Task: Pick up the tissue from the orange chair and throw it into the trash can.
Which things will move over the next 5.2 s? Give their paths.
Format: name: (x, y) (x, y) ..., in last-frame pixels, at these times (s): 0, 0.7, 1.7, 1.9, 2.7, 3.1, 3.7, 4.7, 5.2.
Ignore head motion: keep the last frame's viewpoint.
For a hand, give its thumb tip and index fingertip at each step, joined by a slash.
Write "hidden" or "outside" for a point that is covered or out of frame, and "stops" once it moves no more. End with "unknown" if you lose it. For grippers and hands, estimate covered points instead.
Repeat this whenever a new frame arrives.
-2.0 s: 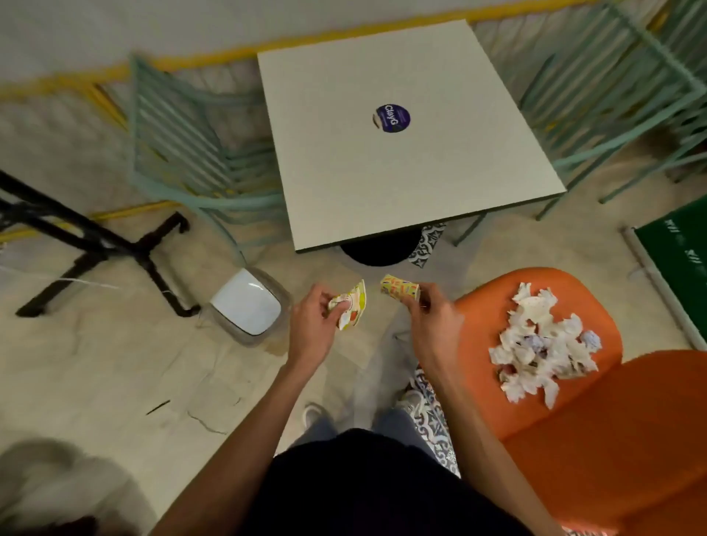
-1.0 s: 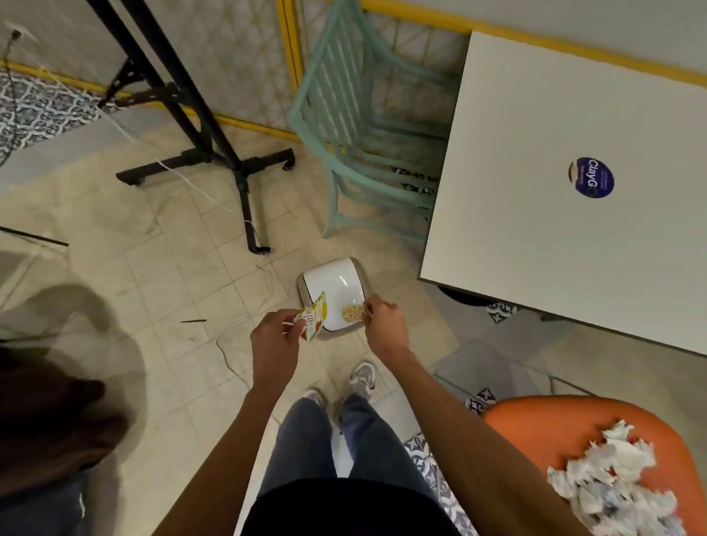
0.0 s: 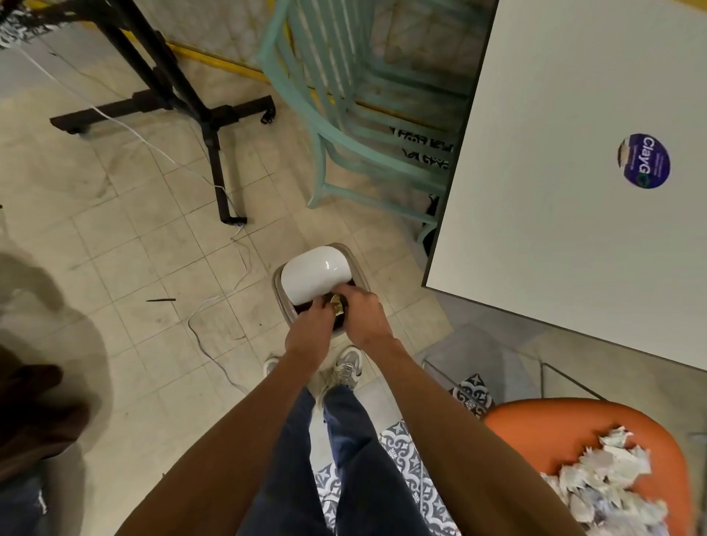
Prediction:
white tissue wad: hidden hidden hidden hidden (593, 522) (566, 511) (602, 517) (526, 433) (367, 344)
large crumpled white tissue: hidden hidden hidden hidden hidden hidden outside (565, 473) (418, 371)
left hand: (326, 323)/(329, 309) (327, 349)/(333, 319) outside/(587, 525) outside (585, 522)/(602, 521) (557, 511)/(573, 512) (597, 523)/(618, 517) (527, 441)/(541, 432) (374, 350)/(378, 333)
right hand: (349, 308)/(333, 293) (378, 344)/(381, 322) outside outside outside/(604, 526) (562, 524)/(569, 516) outside (591, 484)/(595, 480) (439, 366)/(442, 362)

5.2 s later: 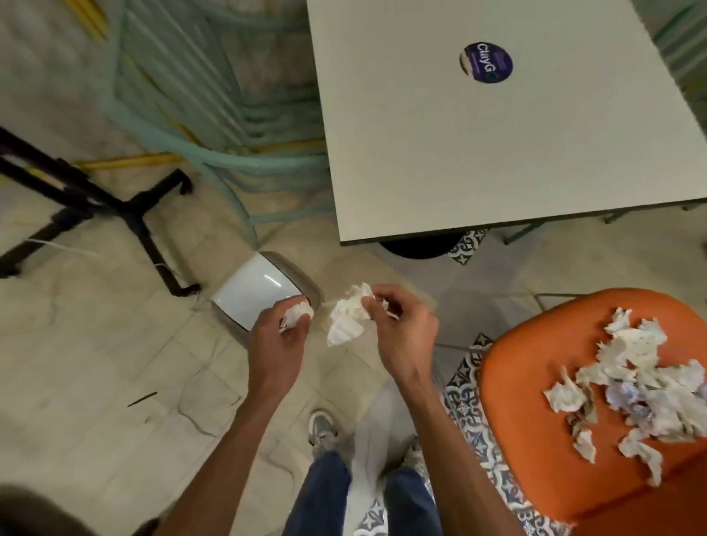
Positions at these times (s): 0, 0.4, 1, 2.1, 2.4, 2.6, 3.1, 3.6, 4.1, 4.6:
white tissue wad: (296, 314) (239, 326) (255, 327) hidden hidden hidden hidden hidden hidden hidden
large crumpled white tissue: (350, 314) (277, 313) (271, 306) hidden hidden hidden hidden hidden hidden hidden
white tissue with brown printed napkin: (569, 397) (569, 397) (569, 397) (569, 397) (569, 397) (569, 397) (569, 397) (567, 401) (563, 398) (525, 344)
small crumpled white tissue: (584, 445) (584, 445) (584, 445) (584, 445) (584, 445) (584, 445) (584, 445) (581, 439) (575, 441) (577, 387)
left hand: (305, 317)/(303, 300) (249, 327)/(242, 309) (260, 331)/(259, 311) (299, 338)/(300, 311) (367, 336)/(370, 310) (435, 352)/(442, 329) (578, 413)/(587, 396) (564, 417)/(586, 392) (564, 401)/(569, 394) (516, 357)/(523, 347)
right hand: (368, 300)/(368, 294) (293, 295)/(293, 289) (275, 322)/(270, 303) (317, 317)/(310, 293) (406, 340)/(409, 320) (480, 366)/(486, 348) (591, 437)/(601, 420) (593, 456)/(586, 433) (585, 459)/(578, 436) (578, 386)/(581, 379)

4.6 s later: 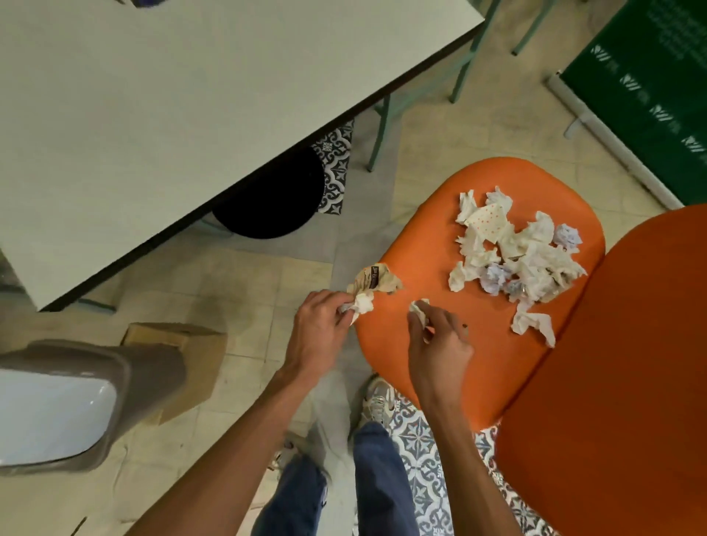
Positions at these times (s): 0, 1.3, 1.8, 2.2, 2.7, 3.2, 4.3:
white trash can swing lid: (50, 416) (22, 399) outside (2, 403) (6, 383) (9, 401) (29, 412)
white tissue with brown printed napkin: (369, 288) outside (29, 440) (58, 423) (54, 397) hidden hidden
left hand: (350, 315)/(352, 299) outside (2, 487)/outside (19, 465)/(8, 445) (34, 447)/(36, 432) (76, 442)/(69, 426) (309, 364)/(306, 346)
right hand: (416, 314)/(419, 304) (64, 419)/(63, 411) (34, 444)/outside (61, 409)/(60, 404) (76, 412)/(52, 381) (98, 419)/(54, 393) (366, 344)/(363, 321)

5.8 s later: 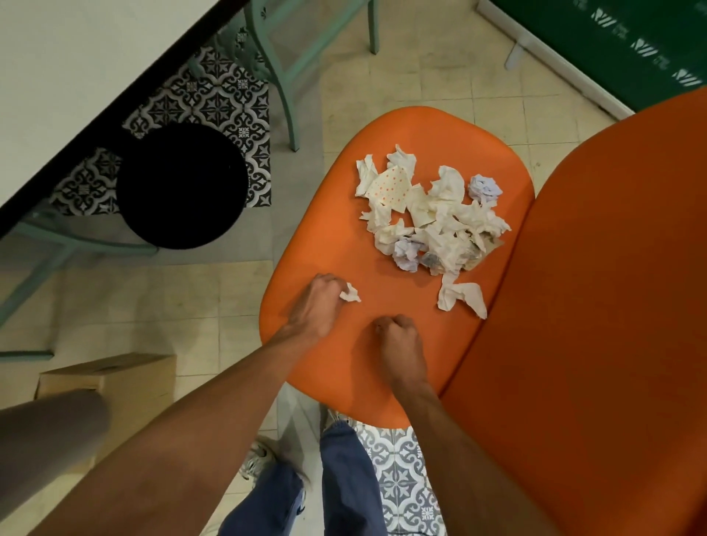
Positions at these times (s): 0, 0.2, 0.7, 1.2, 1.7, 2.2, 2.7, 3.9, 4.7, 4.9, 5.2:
small brown paper scrap: (383, 324) (369, 319) (171, 339) outside outside hidden hidden hidden hidden hidden hidden
small twisted white tissue: (349, 293) (313, 296) (96, 362) outside outside outside hidden hidden hidden hidden hidden
small white tissue piece: (376, 218) (376, 218) (376, 218) (376, 218) (376, 218) (376, 218) (376, 218) (376, 218) (378, 224) (369, 229) (345, 222)
crumpled cream tissue: hidden hidden hidden hidden hidden hidden hidden hidden (428, 230) (423, 230) (408, 214)
left hand: (342, 300)/(349, 288) (310, 301)/(307, 292) (78, 380)/(61, 369) outside outside outside outside (250, 341)/(249, 317) (376, 225)/(385, 211) (368, 222)/(372, 217) (342, 214)/(344, 206)
right hand: (389, 335)/(379, 328) (375, 324)/(365, 311) (159, 347)/(154, 336) outside outside outside outside (342, 329)/(350, 302) (433, 260)/(423, 234) (441, 255)/(432, 232) (433, 235)/(420, 211)

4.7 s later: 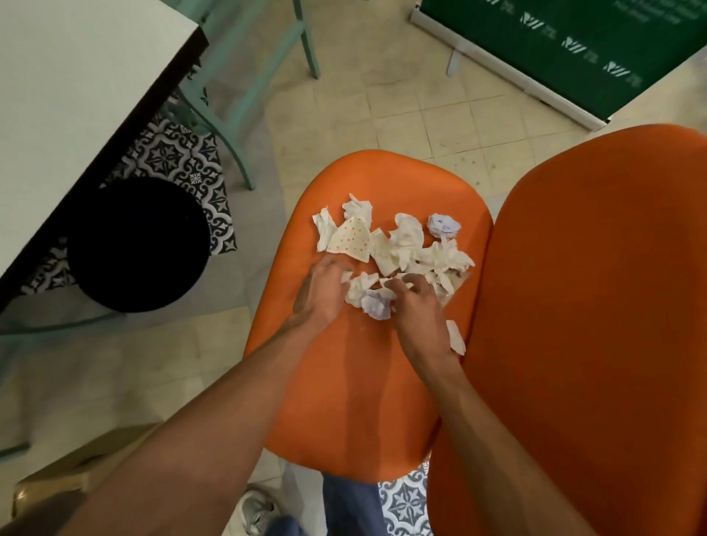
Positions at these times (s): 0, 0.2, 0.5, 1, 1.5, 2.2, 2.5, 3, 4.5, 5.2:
small white tissue piece: (346, 276) (337, 284) (310, 294) (138, 435) outside outside outside hidden hidden hidden
crumpled cream tissue: (395, 282) (390, 285) (370, 286) (167, 417) outside outside hidden hidden hidden hidden
crumpled white tissue: (360, 288) (360, 288) (360, 288) (360, 288) (360, 288) (360, 288) (360, 288) (360, 288) (341, 277) (273, 317)
crumpled lavender paper ball: (378, 304) (378, 304) (378, 304) (378, 304) (378, 304) (378, 304) (378, 304) (378, 304) (354, 300) (314, 320)
left hand: (344, 283)/(350, 266) (335, 282)/(338, 275) (305, 293)/(306, 284) (107, 459)/(103, 452) outside outside outside outside (326, 312)/(347, 272) (261, 334)/(260, 300)
right hand: (405, 311)/(390, 286) (411, 308)/(399, 285) (399, 304)/(382, 282) (214, 425)/(183, 419) outside outside outside outside (369, 316)/(356, 287) (306, 334)/(306, 306)

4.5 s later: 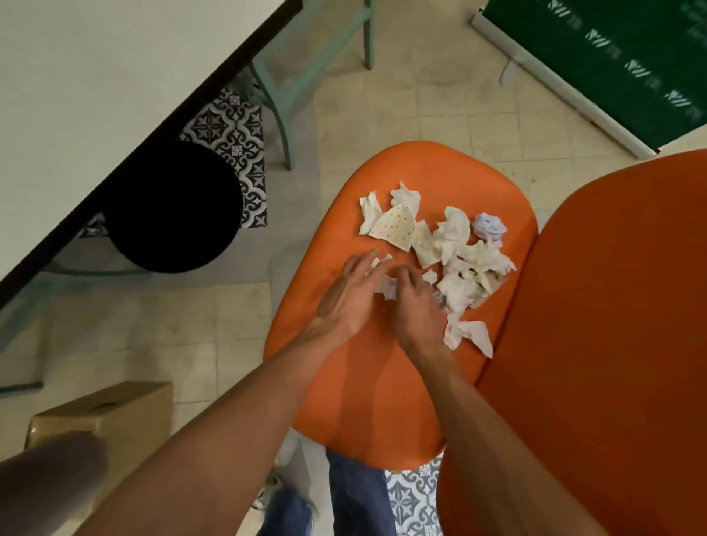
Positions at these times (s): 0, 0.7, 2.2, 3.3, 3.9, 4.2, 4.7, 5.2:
crumpled white tissue: (378, 263) (306, 292) outside outside hidden hidden hidden hidden
crumpled lavender paper ball: (389, 287) (349, 300) outside outside hidden hidden hidden hidden
left hand: (363, 293)/(391, 257) (299, 304)/(303, 271) outside outside outside (1, 495)/(3, 462) (287, 281)/(291, 265) (359, 219)/(377, 188)
right hand: (404, 304)/(395, 274) (344, 311)/(347, 283) outside outside outside (79, 459)/(88, 421) (347, 279)/(351, 255) (400, 234)/(387, 206)

